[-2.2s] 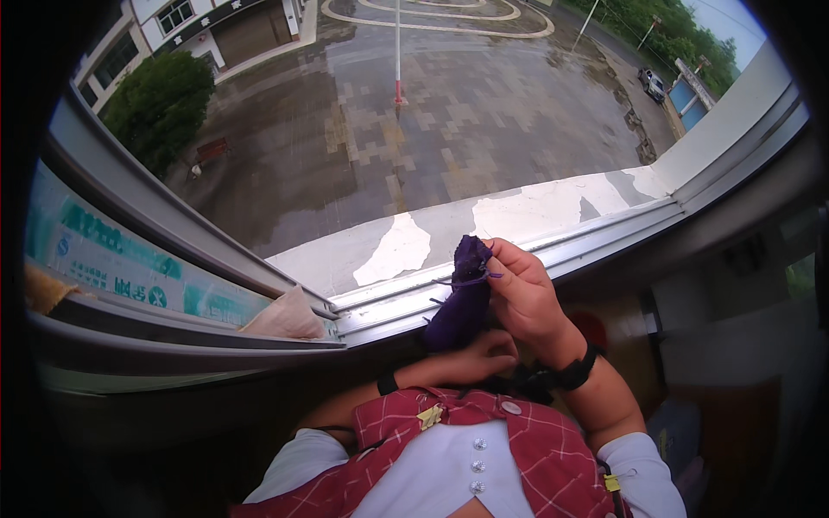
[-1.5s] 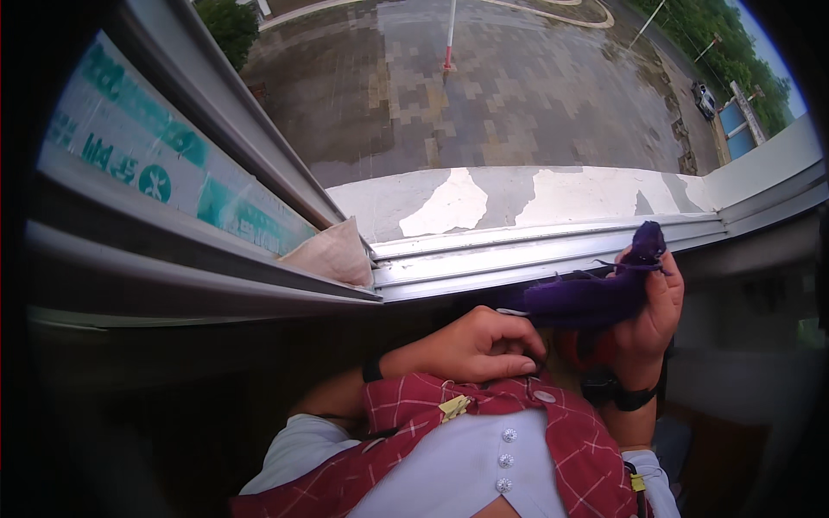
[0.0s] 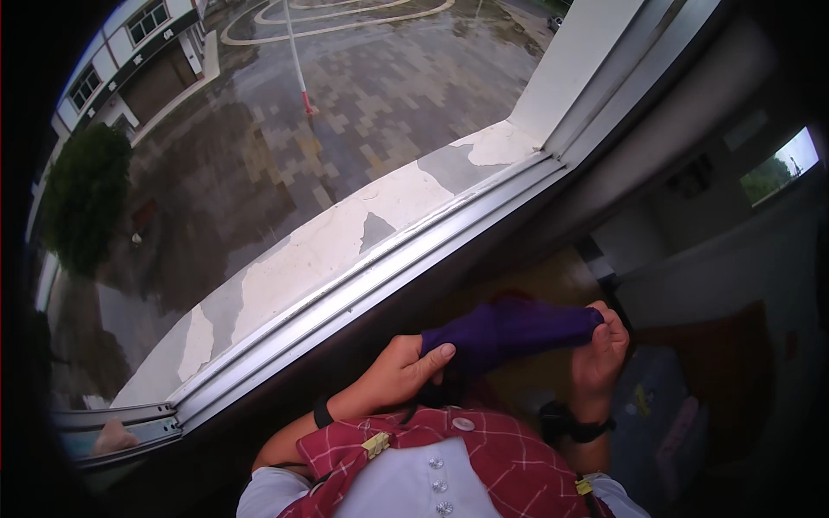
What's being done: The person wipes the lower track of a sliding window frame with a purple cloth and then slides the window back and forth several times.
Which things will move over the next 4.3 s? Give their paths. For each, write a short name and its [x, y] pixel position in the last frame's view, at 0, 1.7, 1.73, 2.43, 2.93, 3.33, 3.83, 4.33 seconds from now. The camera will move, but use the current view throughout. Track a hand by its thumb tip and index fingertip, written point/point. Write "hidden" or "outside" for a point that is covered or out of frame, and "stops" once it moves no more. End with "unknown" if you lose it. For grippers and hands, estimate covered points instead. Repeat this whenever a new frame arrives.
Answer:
purple cloth: [508, 332] [556, 283] [560, 281] [576, 232] [577, 227] [577, 224] stops
left hand: [454, 353]/[444, 367] [555, 321]/[552, 324] [559, 319]/[557, 319] [574, 255]/[577, 244] [578, 250]/[577, 244] [577, 247]/[579, 240] [575, 240]/[571, 238] [579, 246]/[580, 239]
right hand: [598, 330]/[583, 326] [565, 212]/[570, 208] [568, 209]/[575, 206] [581, 168]/[577, 169] [575, 167]/[584, 164] [568, 175]/[566, 175] [580, 169]/[586, 171] [570, 173]/[570, 178]

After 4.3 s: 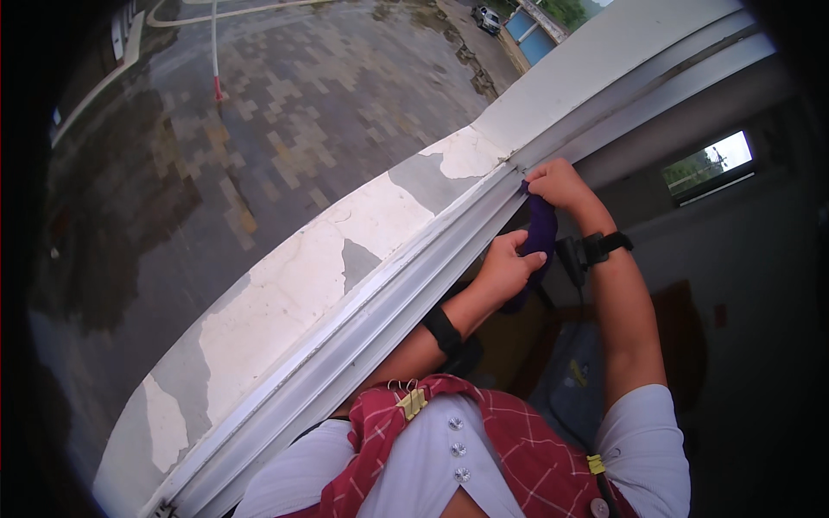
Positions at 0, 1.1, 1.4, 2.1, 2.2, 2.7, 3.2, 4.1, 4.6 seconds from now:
left hand: [545, 257]/[544, 251] [536, 253]/[535, 246] [538, 254]/[534, 247] [535, 253]/[531, 247] [533, 254]/[532, 248] [535, 255]/[531, 248] [539, 250]/[539, 241] [531, 265]/[534, 250] [532, 252]/[532, 238]
right hand: [529, 184]/[527, 187] [534, 171]/[533, 169] [533, 178]/[535, 179] [535, 175]/[531, 175] [535, 175]/[531, 176] [533, 177]/[530, 175] [529, 183]/[534, 184] [522, 189]/[521, 192] [538, 183]/[538, 181]

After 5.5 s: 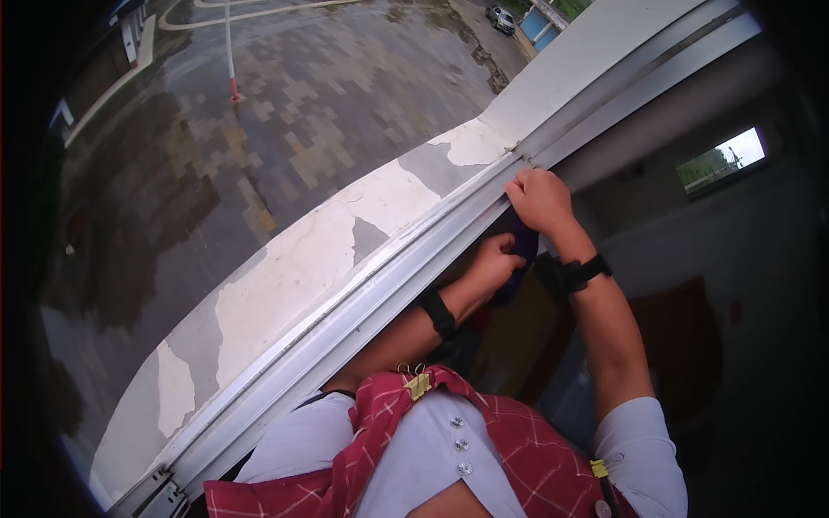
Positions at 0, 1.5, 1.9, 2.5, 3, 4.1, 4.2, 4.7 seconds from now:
purple cloth: [523, 245] hidden [314, 418] [291, 432] [271, 444] [266, 463] [267, 464] [256, 462]
left hand: [527, 255]/[529, 241] [331, 402]/[337, 384] [327, 432]/[325, 410] [262, 467]/[250, 441] [305, 467]/[295, 449] [297, 465]/[285, 461] [297, 466]/[284, 461] [286, 465]/[276, 455]
right hand: [509, 186]/[517, 192] [250, 419]/[276, 420] [276, 395]/[294, 393] [206, 494]/[209, 489] [238, 444]/[238, 437] [205, 460]/[199, 464] [207, 459]/[201, 465] [194, 462]/[185, 459]

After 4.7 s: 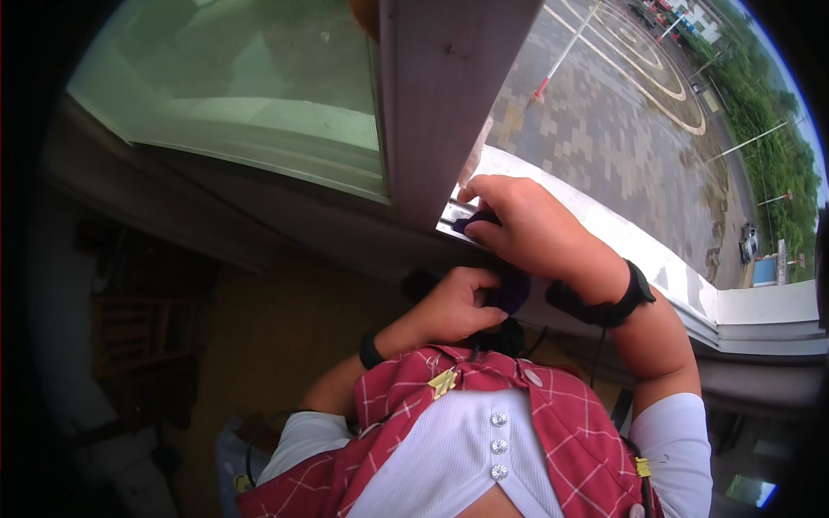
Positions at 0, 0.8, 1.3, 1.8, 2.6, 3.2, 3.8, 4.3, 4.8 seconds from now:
purple cloth: [512, 287] [509, 286] [505, 290] [501, 284] [482, 274] [485, 290] [472, 287] [478, 284] [478, 290]
left hand: [503, 316]/[505, 303] [499, 315]/[512, 295] [500, 310]/[513, 288] [498, 311]/[506, 286] [485, 307]/[489, 288] [481, 312]/[485, 296] [490, 300]/[497, 269] [489, 303]/[494, 280] [497, 306]/[501, 276]
right hand: [475, 225]/[471, 214] [483, 238]/[477, 227] [469, 231]/[471, 222] [471, 226]/[463, 220] [463, 223]/[466, 221] [488, 249]/[482, 238] [473, 257]/[459, 233] [496, 263]/[487, 243] [490, 258]/[475, 237]

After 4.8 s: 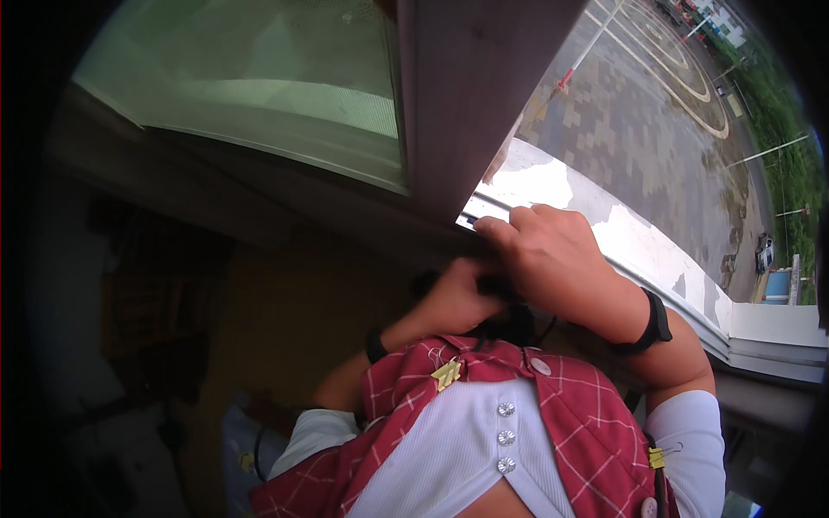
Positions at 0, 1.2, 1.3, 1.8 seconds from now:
purple cloth: [496, 285] [510, 278] [509, 278] [518, 279]
left hand: [514, 302]/[521, 272] [507, 302]/[514, 282] [506, 302]/[513, 283] [502, 309]/[506, 294]
right hand: [510, 253]/[496, 230] [499, 225]/[513, 223] [498, 224]/[512, 221] [516, 233]/[531, 229]

